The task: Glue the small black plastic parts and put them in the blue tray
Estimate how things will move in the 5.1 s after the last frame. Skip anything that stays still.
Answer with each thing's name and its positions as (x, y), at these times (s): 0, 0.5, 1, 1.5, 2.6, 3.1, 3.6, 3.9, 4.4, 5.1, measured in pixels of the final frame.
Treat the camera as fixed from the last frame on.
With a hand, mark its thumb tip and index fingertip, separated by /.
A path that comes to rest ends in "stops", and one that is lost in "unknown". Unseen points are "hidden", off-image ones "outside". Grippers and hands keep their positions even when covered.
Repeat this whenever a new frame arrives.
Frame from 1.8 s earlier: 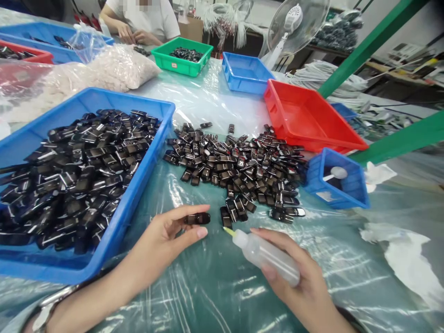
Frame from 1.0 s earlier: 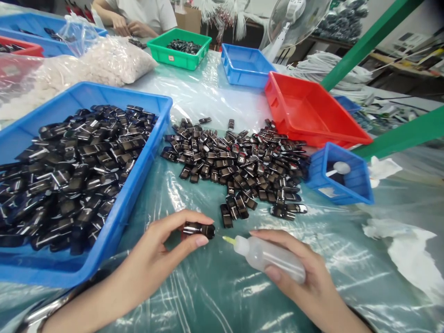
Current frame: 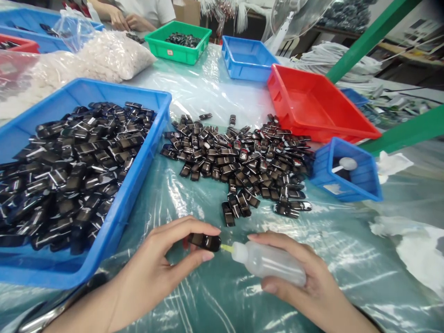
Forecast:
clear glue bottle with yellow nozzle: (269, 263) (268, 263) (268, 263) (269, 264) (272, 263) (271, 262) (270, 262) (281, 241) (277, 224) (277, 224)
small black plastic part: (205, 242) (205, 244) (205, 245) (205, 245) (206, 240) (206, 240) (206, 240) (182, 202) (177, 200) (187, 219)
left hand: (210, 249)/(220, 234) (211, 251)/(220, 238) (211, 252)/(220, 240) (211, 253)/(221, 231) (205, 241)/(216, 229) (205, 247)/(215, 234) (206, 243)/(216, 232) (184, 203)/(189, 194) (178, 199)/(186, 197) (190, 220)/(193, 213)
right hand: (255, 276)/(252, 241) (254, 276)/(251, 240) (254, 276)/(248, 240) (255, 279)/(251, 241) (262, 279)/(252, 241) (263, 274)/(252, 240) (262, 274)/(250, 239) (272, 246)/(270, 215) (261, 268)/(256, 266) (218, 234)/(212, 227)

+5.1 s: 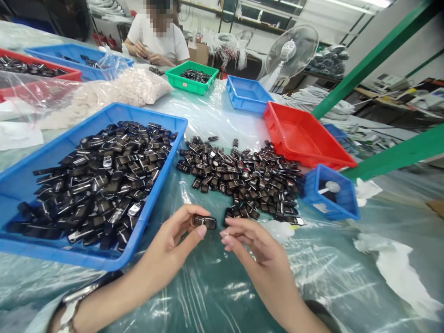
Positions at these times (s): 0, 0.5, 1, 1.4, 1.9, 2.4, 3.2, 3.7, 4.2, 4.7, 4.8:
clear glue bottle with yellow nozzle: (277, 230) (277, 230) (277, 230) (277, 230) (271, 233) (268, 241) (270, 258) (277, 264) (273, 268) stops
small black plastic part: (204, 222) (217, 243) (221, 259) hidden hidden hidden hidden hidden hidden hidden hidden
small black plastic part: (228, 215) (228, 215) (228, 215) (228, 215) (232, 221) (216, 224) (216, 232) (216, 233) (219, 240) (220, 245) (220, 246)
left hand: (207, 223)/(209, 218) (217, 242)/(224, 237) (216, 259)/(229, 255) (185, 208)/(190, 182) (228, 226)/(240, 218) (210, 225)/(225, 226) (216, 229)/(228, 233) (221, 239)/(229, 218) (223, 248)/(237, 228) (223, 255)/(241, 234) (223, 255)/(241, 233)
right hand: (229, 236)/(224, 229) (229, 252)/(235, 254) (224, 274)/(228, 255) (274, 248)/(328, 226) (265, 238)/(264, 224) (261, 247)/(263, 231) (262, 262)/(257, 236) (269, 266)/(266, 246) (264, 270)/(260, 251) (261, 276)/(262, 250) (262, 276)/(262, 250)

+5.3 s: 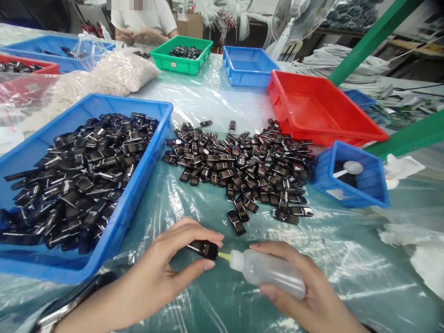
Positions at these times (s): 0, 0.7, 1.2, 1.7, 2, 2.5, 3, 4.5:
clear glue bottle with yellow nozzle: (268, 272) (268, 272) (267, 272) (271, 267) (272, 268) (272, 268) (271, 267) (274, 232)
left hand: (209, 255)/(228, 241) (210, 258)/(230, 243) (214, 260)/(225, 238) (204, 244)/(225, 232) (204, 247)/(222, 235) (205, 249)/(223, 237) (205, 249)/(223, 237) (201, 248)/(217, 241)
right hand: (257, 277)/(253, 251) (257, 280)/(252, 252) (256, 276)/(253, 250) (259, 273)/(256, 247) (260, 275)/(256, 247) (260, 275)/(255, 247) (261, 274)/(256, 248) (224, 238)/(222, 244)

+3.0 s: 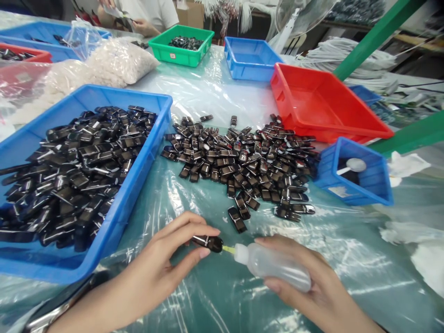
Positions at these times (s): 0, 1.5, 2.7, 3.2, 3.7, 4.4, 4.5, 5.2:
clear glue bottle with yellow nozzle: (273, 265) (279, 231) (279, 231) (281, 225) (269, 228) (272, 246) (268, 250) (271, 263)
small black plastic part: (207, 242) (203, 243) (211, 273) hidden hidden hidden hidden hidden
small black plastic part: hidden hidden hidden hidden (203, 197) (193, 231) (193, 234) (197, 224)
left hand: (205, 247)/(224, 235) (201, 246)/(218, 240) (193, 270)/(225, 267) (189, 203)/(199, 174) (209, 207)/(208, 203) (205, 227)/(202, 235) (207, 234)/(199, 241) (202, 225)/(210, 220)
right hand: (262, 272)/(257, 245) (226, 237)/(223, 242) (220, 274)/(211, 252) (278, 232)/(290, 204) (262, 233)/(260, 214) (259, 252)/(252, 230) (258, 257)/(252, 237) (260, 265)/(253, 243)

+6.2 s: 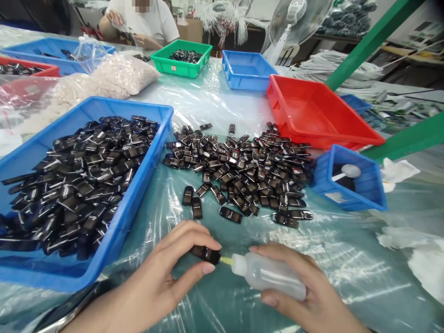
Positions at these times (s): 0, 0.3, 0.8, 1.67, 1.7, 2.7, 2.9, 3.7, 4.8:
clear glue bottle with yellow nozzle: (269, 276) (268, 275) (269, 275) (269, 274) (269, 274) (269, 274) (269, 273) (280, 230) (278, 228)
small black plastic part: (206, 253) (205, 254) (205, 255) (203, 253) (204, 251) (206, 253) (206, 253) (181, 218) (196, 247)
left hand: (208, 260)/(221, 252) (208, 261)/(220, 255) (206, 261)/(219, 254) (209, 263)/(218, 249) (208, 261)/(218, 248) (206, 258)/(224, 244) (207, 258)/(224, 246) (184, 219)/(190, 211) (195, 253)/(210, 237)
right hand: (257, 288)/(252, 252) (259, 288)/(251, 252) (257, 286)/(251, 251) (255, 286)/(251, 252) (255, 285)/(251, 252) (258, 288)/(252, 250) (256, 286)/(252, 250) (269, 237)/(272, 213) (217, 252)/(219, 261)

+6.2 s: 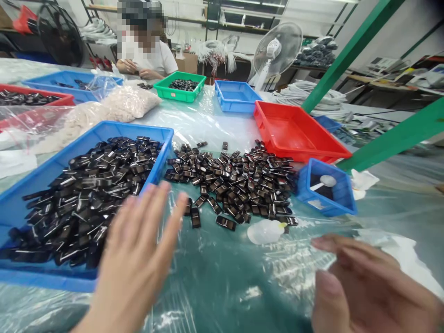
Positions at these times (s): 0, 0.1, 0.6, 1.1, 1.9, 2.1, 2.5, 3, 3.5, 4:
clear glue bottle with yellow nozzle: (266, 232) (266, 232) (260, 237) (261, 248) (252, 265) (251, 266) stops
small black plastic part: (196, 217) (195, 214) (188, 240) (183, 263) (192, 244) (193, 247) (196, 256) (195, 259) (195, 260) (195, 255)
left hand: (173, 234)/(198, 204) (193, 239)/(203, 214) (196, 239)/(201, 229) (200, 253)/(189, 268) (196, 245)/(203, 237) (198, 250)/(206, 241) (201, 260)/(210, 252) (201, 263)/(209, 255) (202, 263)/(208, 255) (203, 261)/(208, 248)
right hand: (311, 258)/(326, 245) (292, 242)/(307, 220) (253, 243)/(251, 225) (251, 253)/(244, 236) (245, 273)/(239, 250) (244, 275)/(237, 252) (248, 278)/(236, 252) (249, 279)/(236, 252) (244, 280)/(235, 251) (243, 280)/(234, 250)

